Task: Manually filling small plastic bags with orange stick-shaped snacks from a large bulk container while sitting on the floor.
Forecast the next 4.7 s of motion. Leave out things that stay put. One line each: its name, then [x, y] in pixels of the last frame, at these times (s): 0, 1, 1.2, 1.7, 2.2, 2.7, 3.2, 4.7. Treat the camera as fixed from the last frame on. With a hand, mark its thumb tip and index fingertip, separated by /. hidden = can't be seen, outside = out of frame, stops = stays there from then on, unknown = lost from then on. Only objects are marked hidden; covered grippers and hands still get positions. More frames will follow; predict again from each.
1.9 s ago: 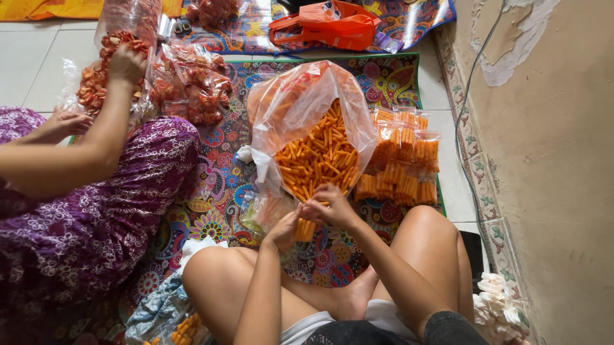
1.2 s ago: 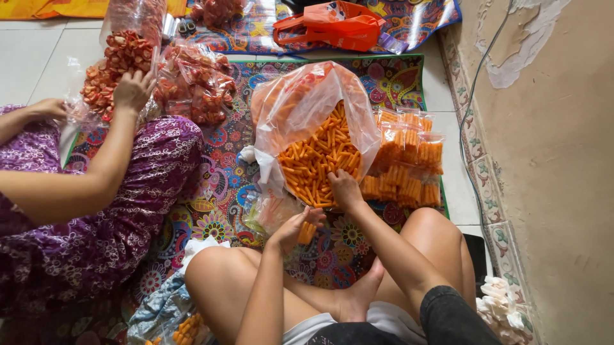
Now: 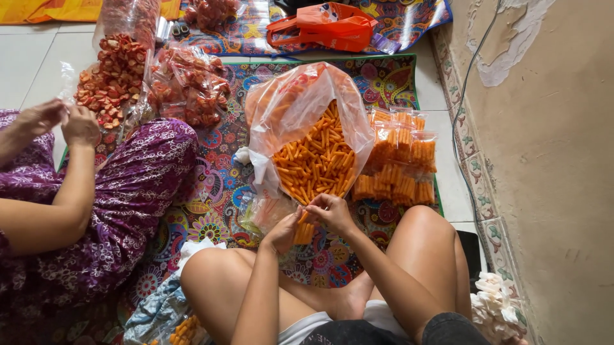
left hand: [300, 205]/[312, 209] [298, 205]/[313, 211] [293, 203]/[312, 207] [293, 200]/[317, 207] [290, 197]/[314, 203] [286, 196]/[310, 199] [292, 203]/[310, 206] [304, 211]/[312, 207]
right hand: [307, 208]/[309, 206] [303, 211]/[300, 215] [301, 221]/[300, 214] [314, 182]/[316, 174] [337, 166]/[335, 159] [330, 169]/[327, 154] [300, 203]/[301, 197] [310, 212]/[312, 214]

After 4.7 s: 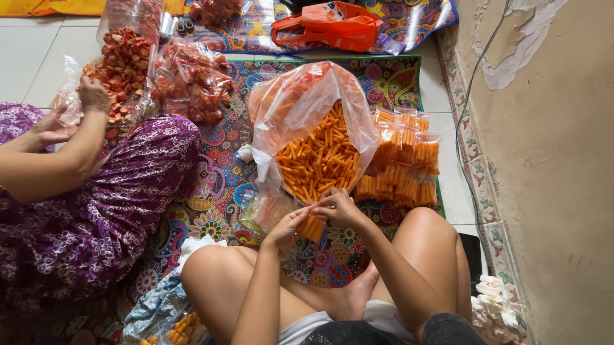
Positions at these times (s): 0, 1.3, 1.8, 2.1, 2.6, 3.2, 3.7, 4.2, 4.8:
left hand: [308, 209]/[315, 205] [274, 198]/[299, 183] [290, 199]/[306, 188] [298, 200]/[316, 192] [299, 201]/[319, 200] [307, 207]/[321, 210] [305, 208]/[320, 209] [322, 226]/[329, 217] [313, 218]/[315, 205]
right hand: [314, 211]/[315, 212] [329, 194]/[326, 188] [322, 193]/[320, 192] [318, 204]/[316, 204] [324, 199]/[321, 197] [316, 212]/[314, 209] [312, 224]/[312, 217] [316, 210]/[319, 209] [329, 190]/[326, 179]

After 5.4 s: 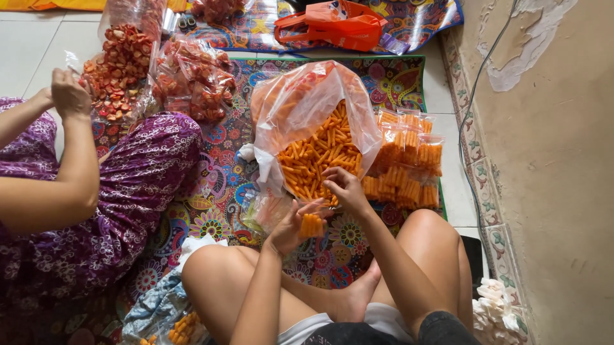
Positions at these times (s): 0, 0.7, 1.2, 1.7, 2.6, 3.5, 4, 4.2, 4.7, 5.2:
small clear bag of orange sticks: [311, 223] [311, 224] [311, 225] [320, 221] [319, 210] [317, 216] [323, 212] [318, 219] [311, 216] [313, 221]
left hand: [294, 196]/[323, 197] [299, 203]/[321, 205] [298, 203]/[320, 206] [319, 225]/[323, 211] [317, 220]/[317, 201] [324, 222]/[323, 212] [318, 210]/[322, 208] [318, 212]/[321, 211] [323, 220]/[321, 211] [318, 212]/[318, 210]
right hand: [324, 183]/[322, 174] [313, 205]/[314, 202] [316, 216]/[316, 209] [322, 208]/[322, 206] [323, 200]/[321, 191] [321, 207]/[317, 202] [321, 203]/[318, 198] [318, 207]/[316, 205] [317, 210]/[315, 201] [319, 210]/[318, 211]

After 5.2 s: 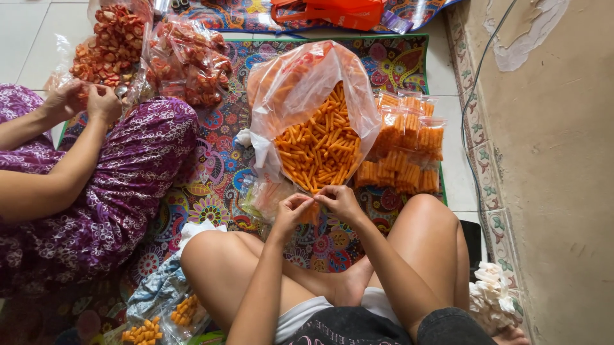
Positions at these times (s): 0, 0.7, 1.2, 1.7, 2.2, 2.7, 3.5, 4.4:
small clear bag of orange sticks: [309, 210] [319, 196] [438, 178] [426, 175] stops
small clear plastic bag: hidden hidden hidden hidden [269, 192] [276, 194] [309, 213] [309, 204]
left hand: [315, 200]/[315, 199] [296, 190]/[301, 191] [273, 186]/[272, 181] [280, 204]/[273, 197] [281, 206]/[276, 206] [274, 198]/[273, 197] [297, 195]/[294, 189] [302, 201]/[298, 193]
right hand: [316, 198]/[315, 199] [323, 181]/[321, 181] [459, 162]/[457, 162] [430, 167]/[432, 163] [432, 164]/[432, 161] [322, 187]/[320, 185] [309, 209]/[307, 204] [319, 199]/[318, 199]

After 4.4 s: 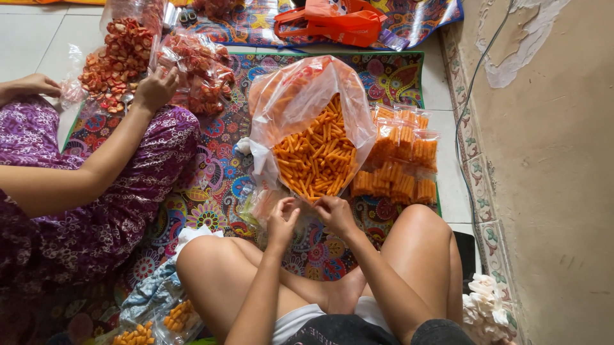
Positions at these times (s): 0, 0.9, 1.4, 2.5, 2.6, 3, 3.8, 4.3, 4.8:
small clear plastic bag: [305, 214] [306, 223] [303, 225] [305, 236] [304, 237] [299, 221] [295, 217] [295, 216] [302, 225]
left hand: [299, 211]/[295, 202] [303, 213]/[301, 218] [304, 217]/[300, 223] [313, 215]/[323, 215] [313, 214]/[323, 213] [294, 193]/[310, 192] [292, 192]/[307, 191] [290, 192]/[306, 191] [299, 199]/[310, 200]
right hand: [315, 209]/[314, 209] [309, 214]/[312, 213] [307, 216]/[303, 215] [312, 232]/[311, 226] [314, 229]/[312, 223] [327, 167]/[327, 161] [296, 152]/[293, 143] [295, 162]/[297, 158] [314, 188]/[321, 184]

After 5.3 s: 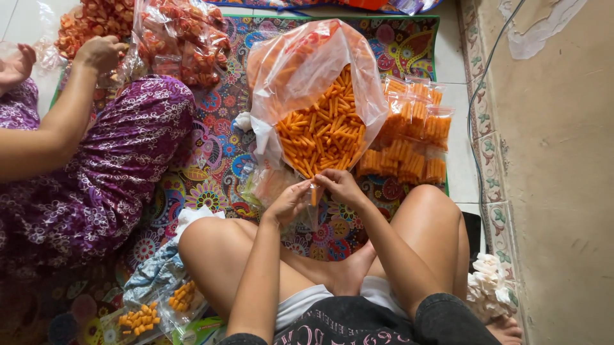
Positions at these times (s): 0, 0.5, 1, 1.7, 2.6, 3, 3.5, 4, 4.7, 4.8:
small clear plastic bag: [312, 202] [310, 198] [310, 201] [306, 201] [294, 192] [295, 193] [303, 197] [303, 194] [300, 197] [299, 198]
orange snack stick: [314, 194] [313, 192] [313, 198] [309, 199] [296, 189] [298, 190] [303, 198] hidden hidden hidden
orange snack stick: hidden hidden hidden hidden hidden hidden [317, 172] [305, 179] hidden hidden
left hand: [308, 182]/[316, 177] [303, 175]/[319, 178] [302, 175]/[319, 166] [304, 179]/[321, 179] [287, 166]/[303, 170] [285, 165]/[304, 169] [301, 173]/[316, 180] [291, 167]/[314, 173] stops
right hand: [315, 180]/[314, 182] [315, 188]/[314, 182] [308, 189]/[312, 187] [310, 191]/[314, 189] [303, 147]/[305, 136] [309, 145]/[309, 138] [326, 172]/[322, 163] [313, 163]/[309, 164] [302, 160]/[303, 163] [295, 157]/[296, 153]

